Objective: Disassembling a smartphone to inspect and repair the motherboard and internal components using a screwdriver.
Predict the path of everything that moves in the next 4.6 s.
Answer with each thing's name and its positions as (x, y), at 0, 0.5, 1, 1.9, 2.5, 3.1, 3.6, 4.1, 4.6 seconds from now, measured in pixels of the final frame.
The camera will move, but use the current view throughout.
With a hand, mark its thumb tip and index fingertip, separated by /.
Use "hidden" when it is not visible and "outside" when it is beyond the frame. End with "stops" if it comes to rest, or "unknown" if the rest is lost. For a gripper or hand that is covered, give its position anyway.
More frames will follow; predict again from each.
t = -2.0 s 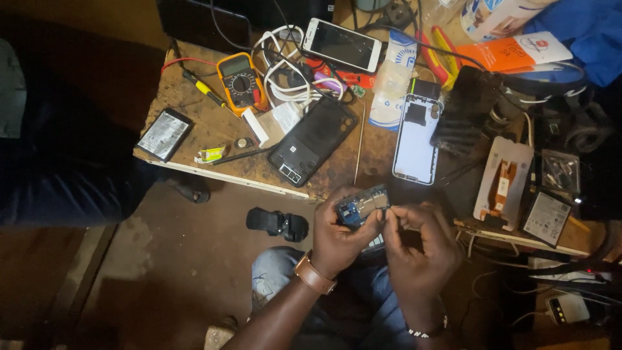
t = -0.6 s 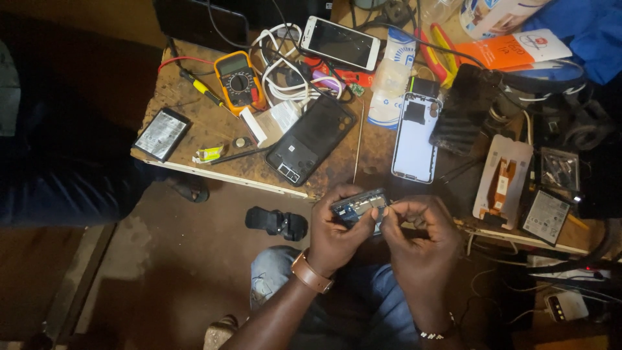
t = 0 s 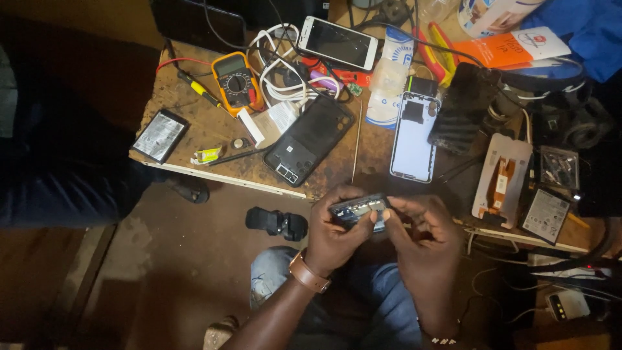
opened smartphone with exposed battery: (361, 212) (361, 212) (364, 215) (364, 230) (365, 231) (364, 233) (365, 235) (362, 233) (356, 223)
left hand: (375, 213)/(365, 198) (374, 213)/(363, 199) (379, 219)/(370, 202) (378, 206)/(358, 175) (378, 208)/(360, 177) (380, 213)/(364, 186) (382, 214)/(365, 187) (377, 211)/(362, 185) (366, 198)/(347, 176)
right hand: (387, 210)/(391, 202) (388, 214)/(389, 203) (391, 215)/(393, 209) (389, 217)/(388, 208) (388, 217)/(387, 209) (387, 216)/(389, 215) (391, 219)/(389, 217) (387, 225)/(387, 217) (384, 251)/(383, 228)

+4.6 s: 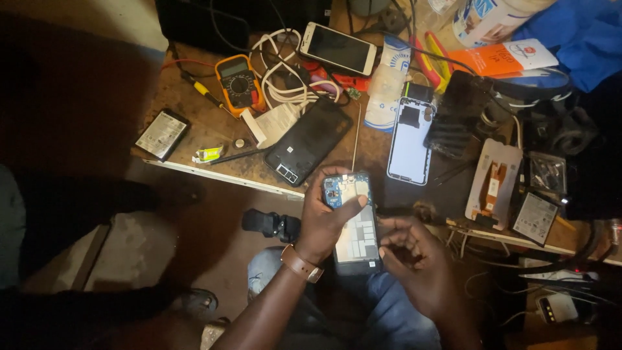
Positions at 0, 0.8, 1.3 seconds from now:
left hand: (364, 198)/(346, 177) (370, 204)/(357, 183) (336, 210)/(343, 197)
right hand: (380, 251)/(380, 229) (385, 258)/(385, 244) (392, 243)/(389, 243)

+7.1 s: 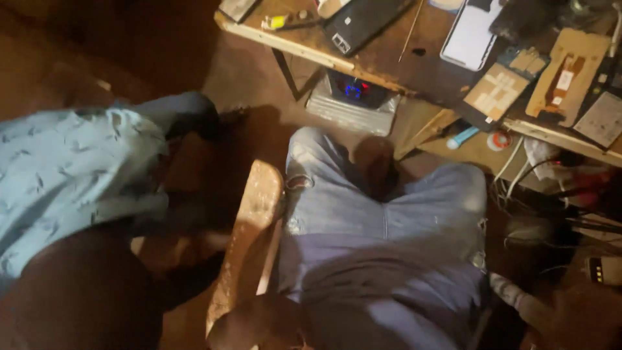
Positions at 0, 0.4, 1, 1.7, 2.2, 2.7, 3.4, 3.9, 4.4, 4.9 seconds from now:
opened smartphone with exposed battery: (503, 86) (503, 86) (515, 96) (406, 220) (376, 215) (367, 214) (327, 188) (315, 62) stops
black motherboard cover with camera lenses: (354, 26) (354, 26) (354, 26) (354, 26) (354, 26) (354, 26) (354, 26) (372, 23) (371, 31) (382, 31)

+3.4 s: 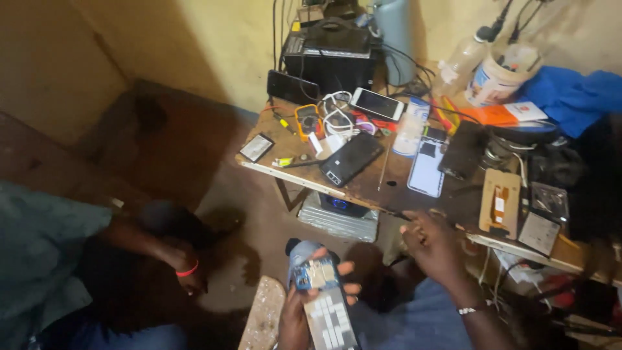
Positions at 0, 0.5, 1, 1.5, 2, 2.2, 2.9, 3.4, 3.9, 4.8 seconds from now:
opened smartphone with exposed battery: (326, 306) (302, 198) (299, 195) (301, 195) (315, 203) (334, 221) outside outside outside outside
black motherboard cover with camera lenses: (341, 168) (341, 168) (341, 172) (349, 171) (371, 164) (395, 193) (476, 336) (445, 337) (439, 333) (439, 340)
left hand: (318, 289)/(323, 252) (287, 185)/(297, 161) (285, 181)/(296, 158) (287, 182)/(298, 158) (302, 187)/(317, 164) (329, 204)/(352, 180) (400, 319)/(438, 318) (415, 319)/(453, 301) (409, 314)/(447, 296) (428, 338)/(449, 300)
right hand: (403, 227)/(403, 214) (338, 170)/(345, 158) (342, 168)/(349, 161) (352, 171)/(360, 163) (379, 160)/(388, 147) (400, 195)/(408, 172) outside/(501, 321) outside/(468, 324) outside/(464, 318) outside/(479, 315)

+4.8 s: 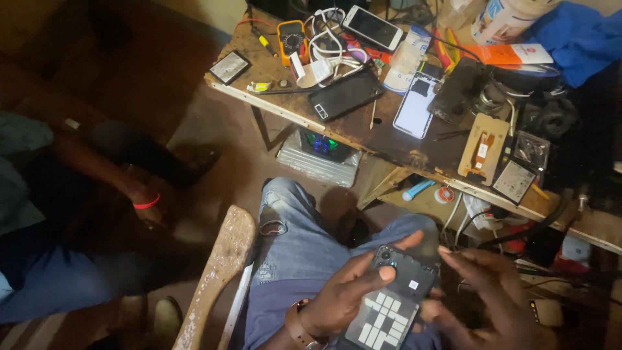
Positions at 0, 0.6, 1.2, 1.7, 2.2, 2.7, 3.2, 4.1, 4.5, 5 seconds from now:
opened smartphone with exposed battery: (387, 305) (392, 313) (385, 305) (380, 304) (384, 307) (388, 307) (385, 312) (391, 314) (414, 309) (387, 299)
black motherboard cover with camera lenses: (403, 272) (403, 288) (400, 274) (396, 274) (399, 278) (397, 281) (392, 288) (392, 310) (415, 305) (395, 273)
left hand: (393, 269)/(419, 236) (387, 280)/(412, 246) (387, 270)/(413, 238) (382, 267)/(416, 243) (389, 274)/(417, 245) (406, 300)/(421, 253) (396, 311)/(414, 248) (406, 329)/(428, 275) (392, 308)/(422, 282) (369, 258)/(394, 251)
right hand: (429, 305)/(445, 252) (438, 308)/(426, 296) (424, 298)/(416, 285) (420, 298)/(414, 284) (417, 308)/(421, 295) (418, 296)/(426, 299) (428, 295)/(420, 298) (418, 334)/(403, 321) (419, 312)/(414, 302) (441, 279)/(414, 266)

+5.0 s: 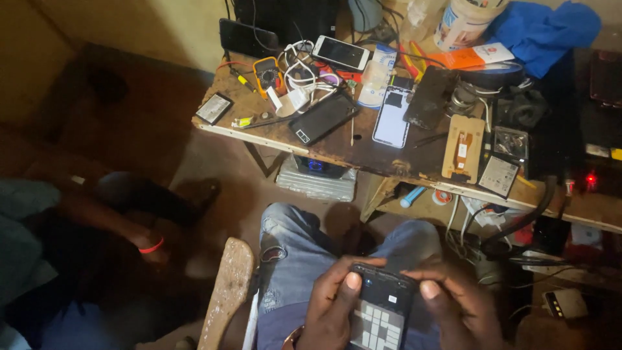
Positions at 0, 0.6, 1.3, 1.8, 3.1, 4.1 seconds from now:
opened smartphone with exposed battery: (380, 313) (381, 312) (381, 299) (376, 300) (364, 209) (352, 182)
black motherboard cover with camera lenses: (385, 286) (384, 277) (386, 262) (379, 261) (367, 177) (367, 159)
left hand: (355, 274)/(382, 264) (365, 266)/(386, 263) (365, 275)/(380, 279) (364, 279)/(378, 271) (365, 185)/(370, 178) (361, 159)/(370, 154)
right hand: (428, 286)/(404, 276) (412, 263)/(415, 293) (410, 287)/(399, 302) (402, 278)/(392, 297) (386, 198)/(375, 206) (373, 159)/(372, 148)

